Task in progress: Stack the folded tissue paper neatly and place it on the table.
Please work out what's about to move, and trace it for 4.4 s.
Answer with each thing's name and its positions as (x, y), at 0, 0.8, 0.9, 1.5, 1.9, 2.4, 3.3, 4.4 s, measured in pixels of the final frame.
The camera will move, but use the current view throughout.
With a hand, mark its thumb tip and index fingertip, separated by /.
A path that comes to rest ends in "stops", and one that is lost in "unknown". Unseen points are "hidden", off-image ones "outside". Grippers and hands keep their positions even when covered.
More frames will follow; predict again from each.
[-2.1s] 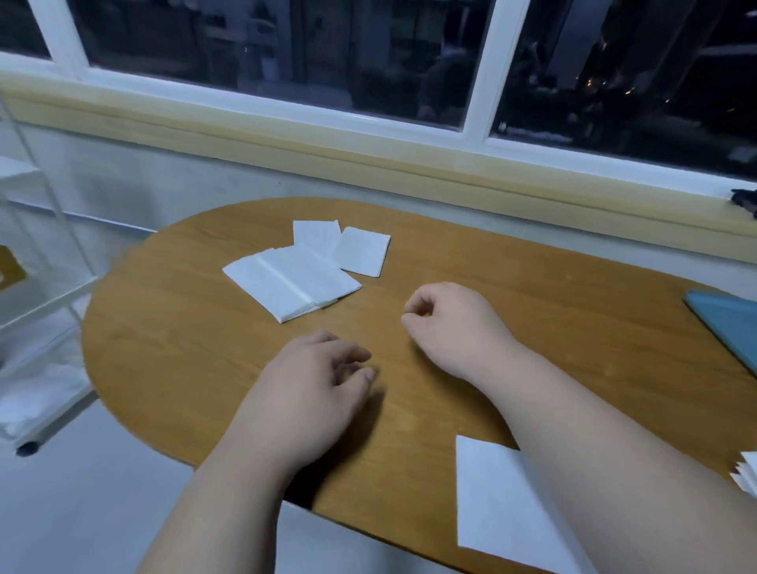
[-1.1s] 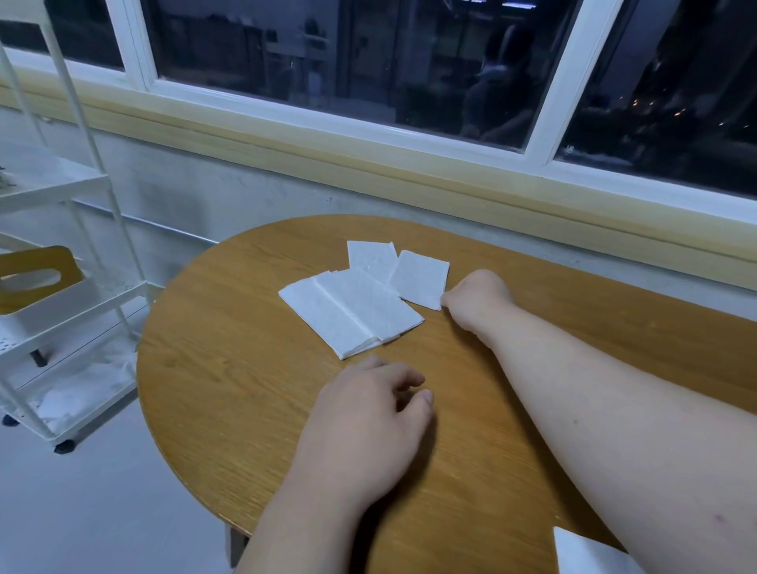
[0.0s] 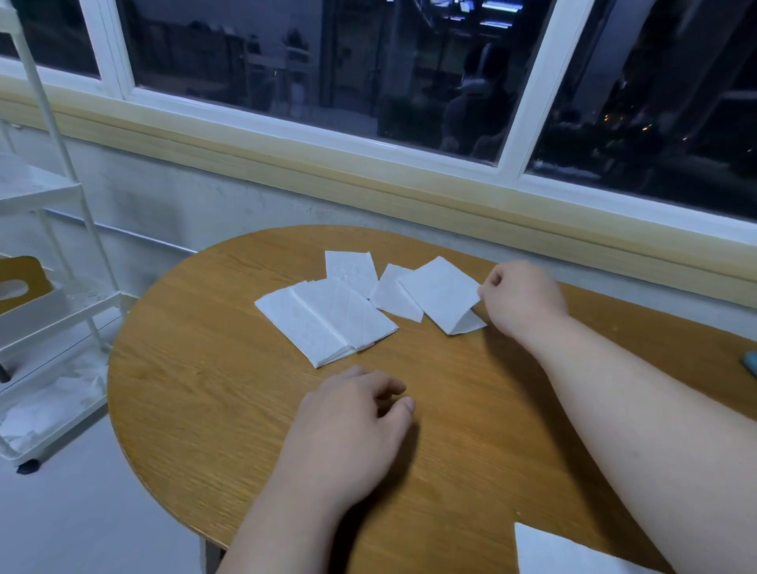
white folded tissue: (568, 556) hidden hidden hidden outside outside outside hidden
white paper tissue: (442, 293) outside outside outside outside outside outside outside
left hand: (412, 389)/(408, 382) outside/(704, 561) outside outside outside/(580, 527) outside outside (522, 503)/(536, 418)
right hand: (497, 286)/(486, 298) outside outside outside outside outside outside (629, 531)/(636, 527)

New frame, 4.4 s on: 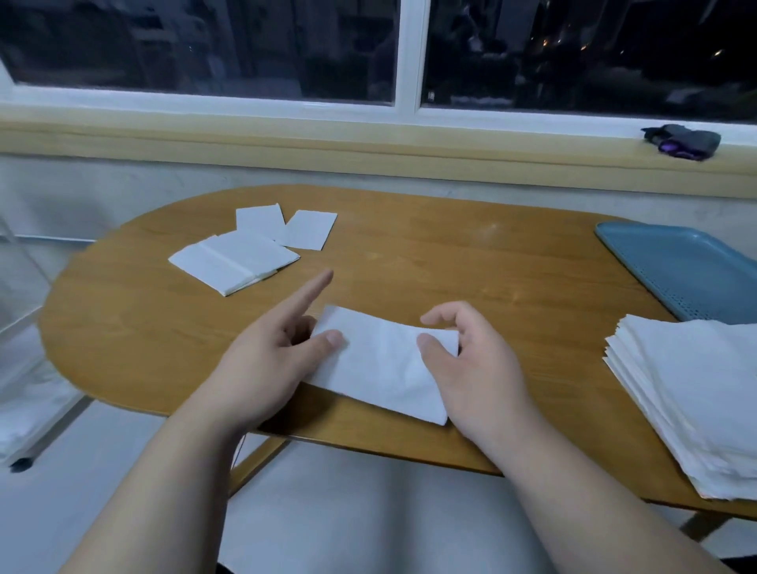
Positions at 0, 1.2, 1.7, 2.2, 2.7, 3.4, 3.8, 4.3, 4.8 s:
white paper tissue: (381, 363) (369, 371) (378, 380) (378, 380) (378, 380) (378, 380) (378, 380) hidden hidden
white paper tissue: (309, 230) (309, 230) (309, 230) (309, 230) (305, 229) (402, 279) (434, 372) (409, 370) (400, 381)
left hand: (340, 328)/(340, 270) (326, 347)/(335, 343) (321, 322)/(322, 320) (266, 280)/(272, 282) (264, 273)/(271, 278) (341, 288)/(333, 249) (396, 352)/(398, 289) (362, 336)/(376, 336) (352, 343)/(358, 349)
right hand: (423, 334)/(423, 328) (428, 367)/(411, 363) (390, 308)/(377, 309) (323, 251)/(330, 260) (335, 240)/(330, 241) (427, 273)/(428, 267) (465, 352)/(476, 340) (463, 347)/(452, 349) (455, 364)/(440, 365)

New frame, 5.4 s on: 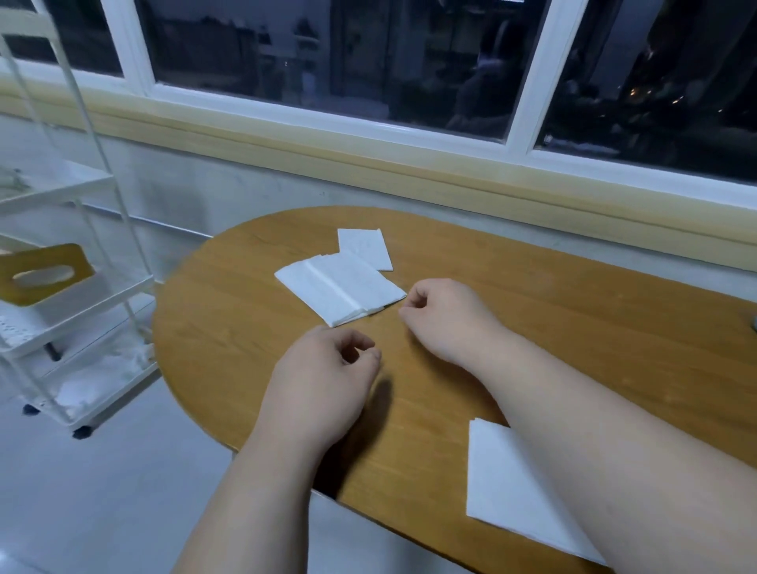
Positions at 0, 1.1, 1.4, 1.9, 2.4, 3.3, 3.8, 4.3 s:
white paper tissue: (358, 283) (358, 281) (379, 277) (573, 283) outside outside outside outside
left hand: (374, 343)/(377, 348) (368, 326)/(370, 335) (370, 327)/(372, 338) (468, 361)/(473, 367) outside outside outside outside
right hand: (408, 306)/(406, 317) (413, 289)/(414, 287) (437, 265)/(426, 272) (651, 263)/(643, 269) outside outside outside outside

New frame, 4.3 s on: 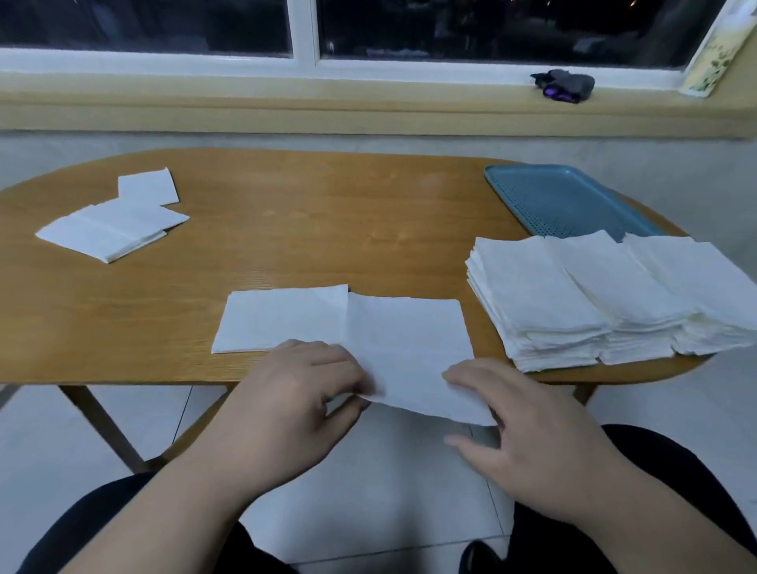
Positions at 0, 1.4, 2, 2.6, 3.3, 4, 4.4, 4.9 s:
white paper tissue: (412, 355) (422, 369) (292, 312) (297, 319) (291, 331) stops
white paper tissue: (137, 219) (137, 219) (137, 219) (137, 219) (137, 219) (139, 220) (155, 222) (154, 220)
left hand: (364, 399)/(372, 399) (371, 358)/(381, 362) (216, 306)/(239, 292) (231, 305)/(244, 299) (196, 286)/(201, 281) (110, 261)/(119, 258) (116, 259)/(125, 257) (121, 261)/(130, 258)
right hand: (446, 445)/(438, 390) (457, 368)/(446, 361) (329, 277)/(313, 253) (330, 298)/(311, 295) (285, 278)/(265, 278) (184, 213)/(193, 221) (202, 213)/(203, 217) (182, 206)/(195, 217)

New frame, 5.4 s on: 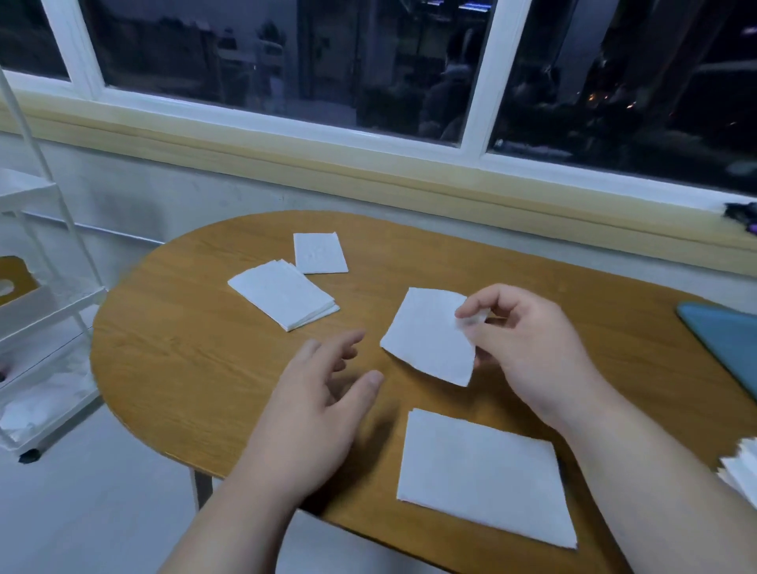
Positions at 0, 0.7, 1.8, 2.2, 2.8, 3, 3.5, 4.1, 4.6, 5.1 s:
white paper tissue: (431, 334) (472, 441) (470, 477) (470, 477) (470, 477) (470, 477) (470, 477) (470, 477) hidden hidden
white paper tissue: (319, 252) (319, 252) (319, 252) (320, 253) (415, 286) (496, 336) (604, 490) (507, 460) (489, 474) (487, 479)
left hand: (377, 370)/(373, 326) (439, 448)/(461, 449) (351, 361)/(356, 357) (325, 345)/(327, 339) (363, 359)/(367, 359) (406, 383)/(420, 366) (534, 506)/(529, 420) (437, 436)/(461, 425) (431, 454)/(451, 445) (449, 456)/(455, 442)
right hand: (468, 329)/(457, 322) (575, 465)/(557, 447) (377, 306)/(378, 314) (342, 261)/(363, 268) (451, 282)/(446, 274) (531, 322)/(536, 306) (654, 451)/(677, 439) (574, 436)/(564, 432) (563, 464)/(528, 449) (531, 470)/(526, 461)

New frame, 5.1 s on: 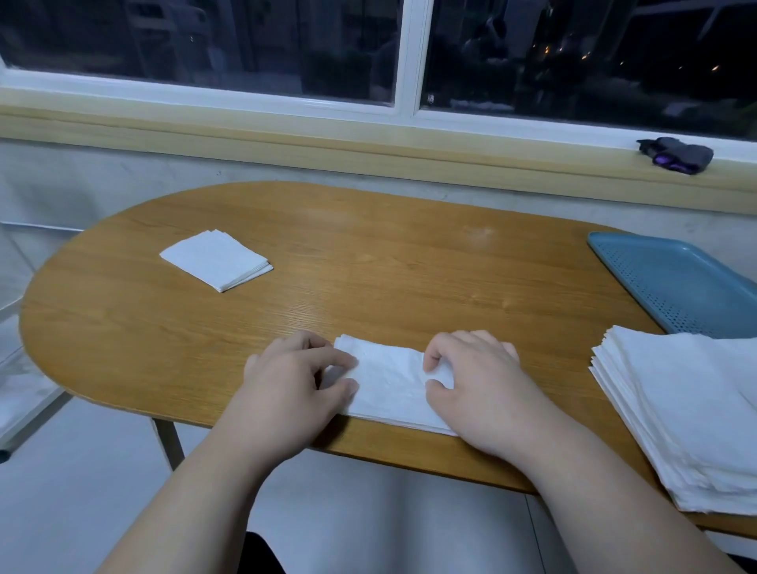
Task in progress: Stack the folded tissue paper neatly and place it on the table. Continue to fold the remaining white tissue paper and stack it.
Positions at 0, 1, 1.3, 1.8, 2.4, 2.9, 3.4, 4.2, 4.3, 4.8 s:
white paper tissue: (388, 383) (536, 479) (562, 493) outside outside outside outside hidden hidden hidden
left hand: (356, 370)/(361, 359) (445, 423)/(455, 403) (536, 530)/(504, 434) outside/(746, 453) outside outside (702, 344)/(708, 330) (254, 313)/(253, 298) (232, 304)/(231, 290) (204, 289)/(208, 277)
right hand: (428, 373)/(424, 366) (563, 465)/(550, 462) (581, 481)/(577, 485) outside outside outside outside (296, 305)/(290, 304) (276, 289)/(273, 293) (270, 254)/(266, 263)

